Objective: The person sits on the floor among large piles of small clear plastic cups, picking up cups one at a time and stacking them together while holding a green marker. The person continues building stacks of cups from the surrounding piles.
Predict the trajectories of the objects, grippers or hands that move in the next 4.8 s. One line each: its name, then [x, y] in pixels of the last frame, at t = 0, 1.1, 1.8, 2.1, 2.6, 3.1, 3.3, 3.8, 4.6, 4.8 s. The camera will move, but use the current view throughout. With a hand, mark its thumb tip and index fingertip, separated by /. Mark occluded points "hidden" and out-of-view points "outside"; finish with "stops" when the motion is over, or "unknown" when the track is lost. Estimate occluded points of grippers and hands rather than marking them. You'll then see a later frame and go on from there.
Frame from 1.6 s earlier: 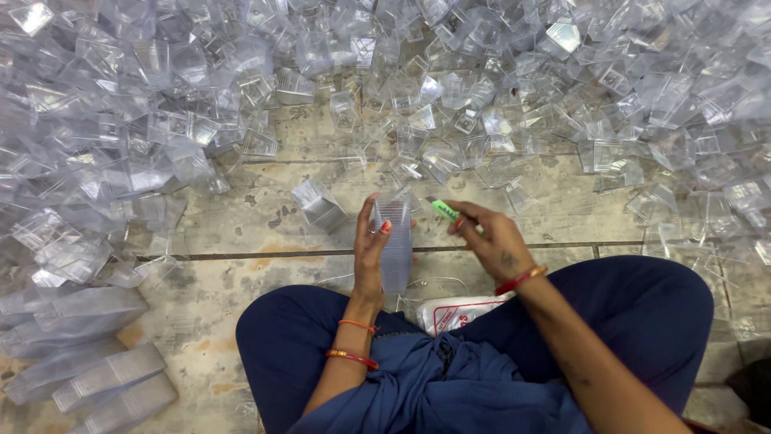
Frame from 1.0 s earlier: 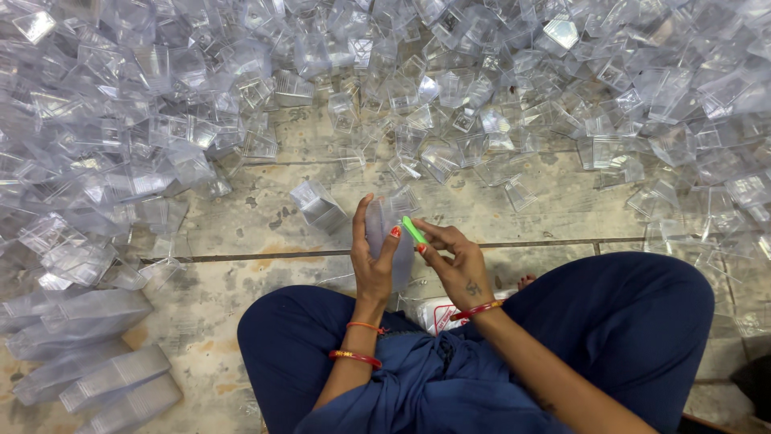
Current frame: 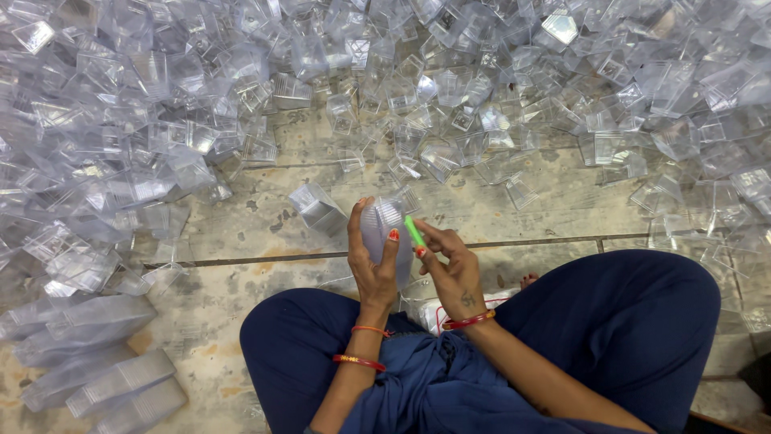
green marker: [414, 233] [414, 231] [429, 218] [447, 207] [467, 211] [463, 216] [462, 218] [442, 234] [443, 189] [425, 181]
stack of clear plastic cups: [384, 239] [382, 237] [382, 246] [288, 365] outside outside stops
left hand: [394, 235]/[363, 199] [388, 233]/[357, 199] [354, 231]/[388, 208] [257, 356]/[293, 302] [156, 424]/[192, 394] outside outside/[91, 433] outside outside/[148, 432] [307, 337]/[304, 316]
right hand: [419, 252]/[417, 221] [418, 250]/[417, 222] [436, 233]/[435, 211] [449, 217]/[453, 197] [465, 208]/[465, 190] [461, 207]/[460, 188] [460, 210]/[459, 191] [443, 225]/[441, 208] [428, 197]/[431, 189] [407, 187]/[413, 184]

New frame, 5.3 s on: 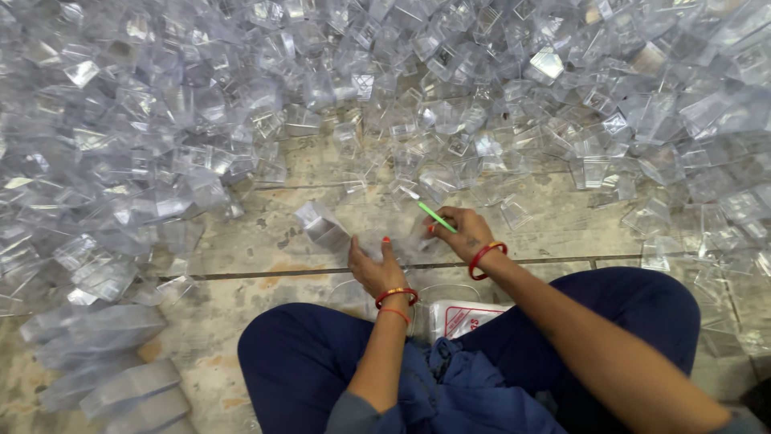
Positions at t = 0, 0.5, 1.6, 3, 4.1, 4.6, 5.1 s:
green marker: [437, 218] [440, 206] [449, 217] [449, 211] [556, 216] [449, 229] [441, 234]
stack of clear plastic cups: [376, 250] [373, 264] [387, 279] [361, 288] [402, 279] [401, 260] [395, 262]
small clear plastic cup: hidden [424, 226] [419, 241] hidden hidden hidden hidden
small clear plastic cup: [512, 213] [512, 213] [512, 213] [512, 213] [513, 210] [410, 253] hidden
left hand: [388, 243]/[355, 239] [393, 265]/[367, 255] [407, 292]/[379, 261] [340, 279]/[350, 259] [406, 263]/[405, 249] [420, 265]/[404, 238] [416, 264]/[396, 234]
right hand: [433, 229]/[430, 223] [435, 221]/[426, 212] [439, 234]/[428, 221] [425, 220]/[422, 218] [529, 204]/[534, 204] [427, 247]/[424, 227] [422, 250]/[415, 225]

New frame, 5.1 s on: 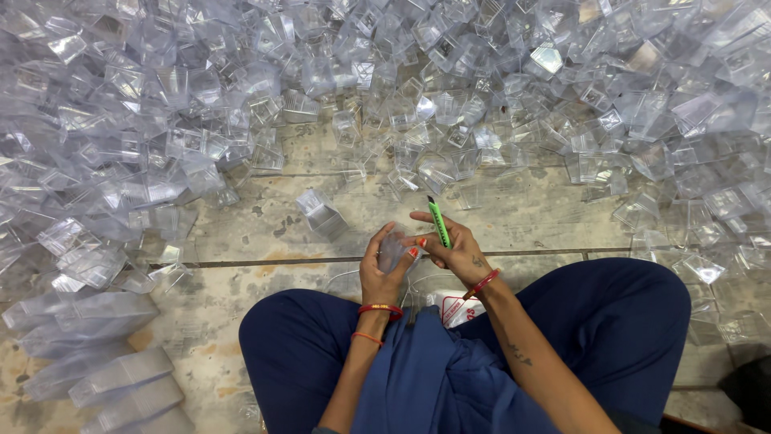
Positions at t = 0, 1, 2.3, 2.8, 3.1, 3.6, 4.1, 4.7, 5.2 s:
green marker: [440, 224] [482, 215] [336, 163] [280, 219] [342, 179] [397, 178] [424, 247] [465, 190] [471, 176]
stack of clear plastic cups: [393, 252] [399, 262] [383, 261] [392, 268] [392, 263] [391, 255] [401, 261] stops
small clear plastic cup: hidden hidden hidden hidden hidden [379, 182] [403, 252] hidden hidden
left hand: [414, 255]/[394, 224] [405, 255]/[393, 233] [368, 240]/[382, 223] [379, 245]/[386, 232] [374, 241]/[389, 234] [397, 243]/[381, 225] [409, 257]/[393, 228] [396, 243]/[393, 229] [402, 242]/[398, 227]
right hand: [421, 240]/[413, 215] [471, 206]/[463, 196] [333, 203]/[337, 176] [295, 223]/[290, 201] [357, 170]/[347, 167] [391, 192]/[394, 180] [421, 261]/[416, 249] [469, 204]/[474, 194] [443, 182]/[454, 196]

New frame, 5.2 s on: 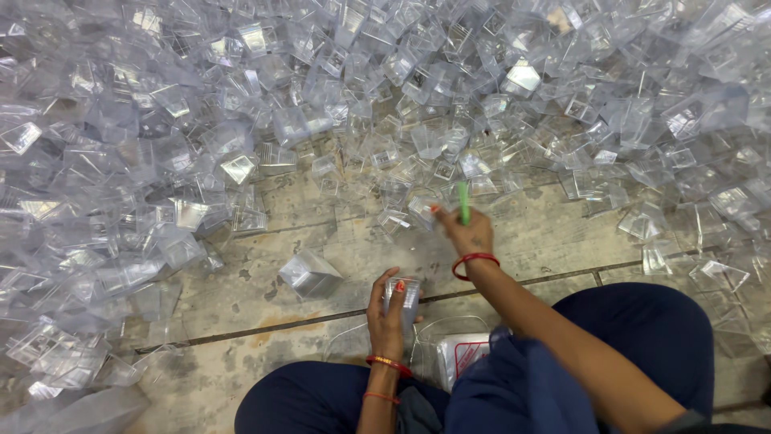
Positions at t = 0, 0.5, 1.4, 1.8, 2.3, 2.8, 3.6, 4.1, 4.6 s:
green marker: [464, 203] [476, 185] [429, 242] [428, 240] [424, 239] [439, 213] [420, 203] [402, 235] [443, 192]
small clear plastic cup: [423, 207] [433, 192] [413, 270] [412, 271] [412, 270] hidden hidden hidden hidden
small clear plastic cup: [395, 222] [395, 222] [395, 222] [395, 222] [395, 222] [397, 223] [391, 245] hidden hidden
left hand: [401, 286]/[396, 268] [369, 283]/[389, 270] [400, 288]/[407, 275] [400, 286]/[406, 274] [399, 286]/[405, 273] [392, 282]/[393, 263] [400, 285]/[392, 264] stops
right hand: [436, 212]/[449, 224] [445, 199]/[448, 204] [422, 267]/[409, 267] [420, 265]/[411, 266] [423, 261]/[410, 264] [417, 224]/[424, 233] [406, 222]/[412, 220] [401, 247]/[404, 241] [457, 212]/[460, 191]

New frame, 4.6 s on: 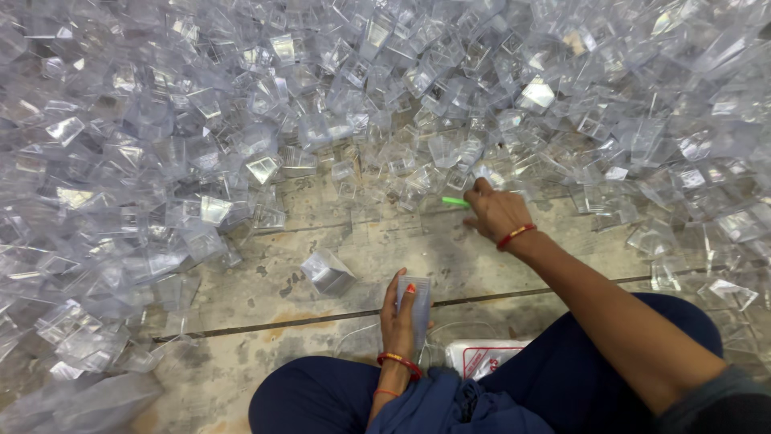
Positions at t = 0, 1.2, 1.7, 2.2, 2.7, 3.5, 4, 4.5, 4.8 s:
green marker: [455, 201] [432, 211] [424, 207] [433, 226] [435, 203] [395, 176] [471, 222] [447, 218] [474, 214]
stack of clear plastic cups: [416, 309] [419, 303] [416, 305] [430, 303] [422, 304] [418, 297] [434, 295] [445, 310] [437, 322]
left hand: [412, 286]/[404, 268] [416, 289]/[402, 265] [413, 294]/[402, 274] [429, 296]/[415, 268] [422, 289]/[407, 265] [423, 295]/[399, 266] [443, 300]/[423, 257] [436, 292]/[431, 253] [410, 291]/[426, 257]
right hand: [468, 221]/[472, 200] [421, 222]/[420, 220] [422, 225]/[427, 218] [427, 236]/[431, 238] [437, 220]/[439, 209] [399, 190]/[406, 180] [462, 242]/[457, 237] [462, 232]/[453, 249] [481, 217]/[466, 197]

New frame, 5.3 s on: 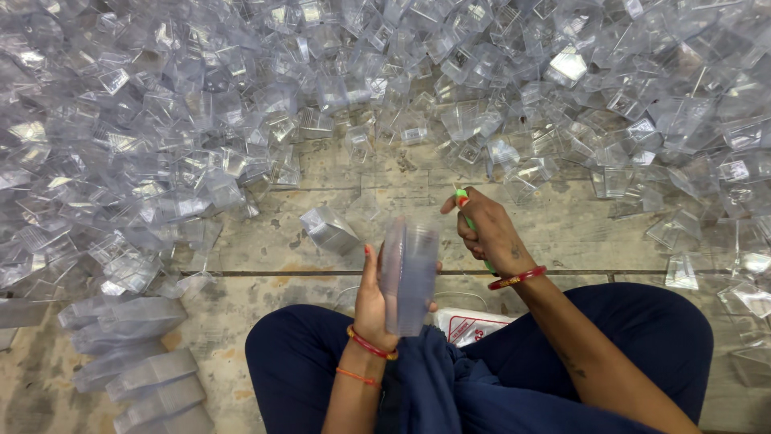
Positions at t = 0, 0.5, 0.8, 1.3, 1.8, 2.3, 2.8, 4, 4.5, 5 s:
green marker: [465, 207] [441, 219] [441, 227] [474, 218] [486, 208] [500, 210] [499, 208] [492, 214] [473, 244] [469, 259]
stack of clear plastic cups: [408, 278] [396, 267] [399, 264] [331, 279] outside outside [210, 426] outside outside [419, 289]
left hand: [365, 249]/[403, 227] [350, 245]/[378, 213] [365, 249]/[371, 210] [296, 287]/[331, 252] outside outside [195, 432]/[217, 397] outside outside [407, 335]/[391, 281]
right hand: [467, 199]/[447, 211] [432, 225]/[411, 209] [418, 239]/[404, 208] [462, 188]/[443, 176] [486, 173]/[461, 174] [506, 174]/[484, 164] [505, 169]/[487, 175] [489, 182]/[472, 179] [452, 236]/[441, 228] [441, 258]/[424, 233]

